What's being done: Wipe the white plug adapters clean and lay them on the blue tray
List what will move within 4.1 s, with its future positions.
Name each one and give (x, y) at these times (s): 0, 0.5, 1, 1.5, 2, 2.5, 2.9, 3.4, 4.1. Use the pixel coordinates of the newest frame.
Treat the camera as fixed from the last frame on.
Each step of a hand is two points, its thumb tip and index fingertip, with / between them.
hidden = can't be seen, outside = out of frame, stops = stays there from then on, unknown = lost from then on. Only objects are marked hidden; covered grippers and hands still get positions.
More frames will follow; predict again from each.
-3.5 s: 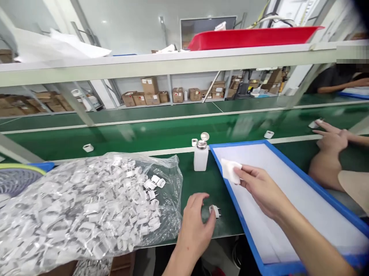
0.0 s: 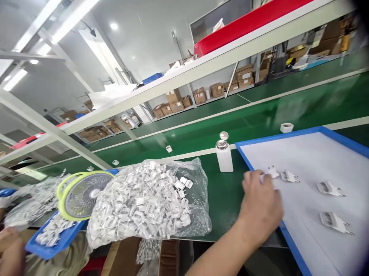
white wiping cloth: hidden hidden (293, 223) (244, 213) (240, 208) (237, 208) (251, 224) (232, 220) (226, 204)
white plug adapter: hidden (182, 180) (205, 193) (237, 213) (235, 211) (235, 214) (237, 219) (224, 205) (216, 200)
left hand: (274, 190)/(271, 177) (188, 186)/(193, 178) (235, 216)/(244, 220) (232, 217)/(240, 208) (227, 215)/(241, 210) (228, 216)/(241, 213) (230, 221)/(239, 216) (220, 210)/(227, 208) (214, 201)/(222, 203)

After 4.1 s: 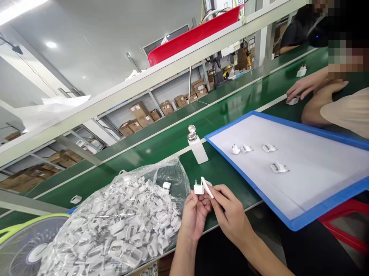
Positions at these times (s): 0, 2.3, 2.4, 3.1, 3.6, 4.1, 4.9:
white wiping cloth: (207, 188) hidden hidden (240, 184) (237, 185) (226, 198) (219, 190)
white plug adapter: hidden (203, 186) (206, 188) (222, 198) (221, 193) (219, 195) (217, 193)
left hand: (197, 189)/(205, 190) (197, 187)/(202, 185) (200, 187)/(204, 180) (216, 202)/(213, 181) (224, 202)/(214, 177) (214, 199)/(223, 191) (212, 197)/(223, 190)

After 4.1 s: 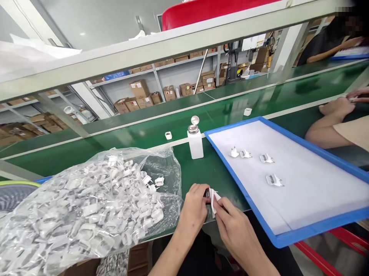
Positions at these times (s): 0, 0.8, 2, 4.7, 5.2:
white wiping cloth: (214, 200) (209, 191) (228, 231) (264, 211) (225, 192)
white plug adapter: (208, 195) (205, 189) (208, 209) (256, 147) (256, 147)
left hand: (201, 198)/(212, 191) (200, 196)/(213, 191) (221, 234)/(219, 228) (213, 274)/outside (156, 261)/(166, 246)
right hand: (217, 207)/(206, 199) (214, 194)/(208, 201) (243, 254)/(227, 234) (289, 234)/(281, 228) unknown

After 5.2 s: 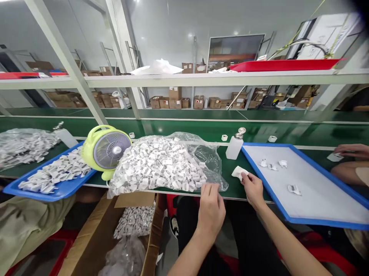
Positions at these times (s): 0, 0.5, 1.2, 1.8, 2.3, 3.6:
white wiping cloth: (257, 180) (237, 174) (255, 168) (240, 174) (238, 178) (234, 173)
white plug adapter: (202, 165) (213, 167) (231, 170) (231, 177) stops
left hand: (216, 193)/(223, 188) (214, 167)/(210, 161) (235, 177)/(239, 176) (231, 178)/(237, 173) (227, 181)/(236, 178) (226, 180)/(235, 179)

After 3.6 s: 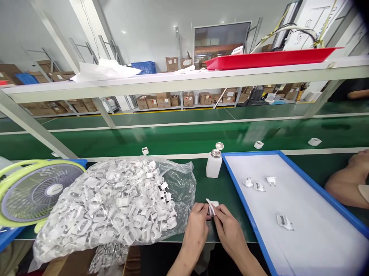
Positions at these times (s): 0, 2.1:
white wiping cloth: (212, 206) (272, 218)
white plug adapter: (208, 211) (258, 207)
left hand: (203, 216)/(214, 212) (255, 212)/(257, 206)
right hand: (216, 216)/(206, 205) (279, 238)/(273, 216)

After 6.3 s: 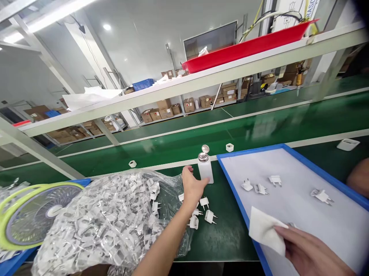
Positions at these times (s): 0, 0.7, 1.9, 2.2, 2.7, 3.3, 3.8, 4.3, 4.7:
white wiping cloth: hidden (238, 176) (227, 173) (226, 173) (225, 173) (225, 174) (222, 161) (221, 164) (227, 174)
white pump bottle with metal cap: (205, 169) (212, 167) (201, 163) (200, 163) (200, 163) (199, 163) (206, 163) (208, 161) (200, 162)
left hand: (209, 181)/(196, 168) (212, 180)/(209, 164) (197, 171)/(204, 160) (196, 170)/(203, 160) (195, 169)/(203, 160) (195, 170)/(203, 161) (208, 174)/(206, 162) (213, 172)/(208, 159) (209, 167)/(200, 159)

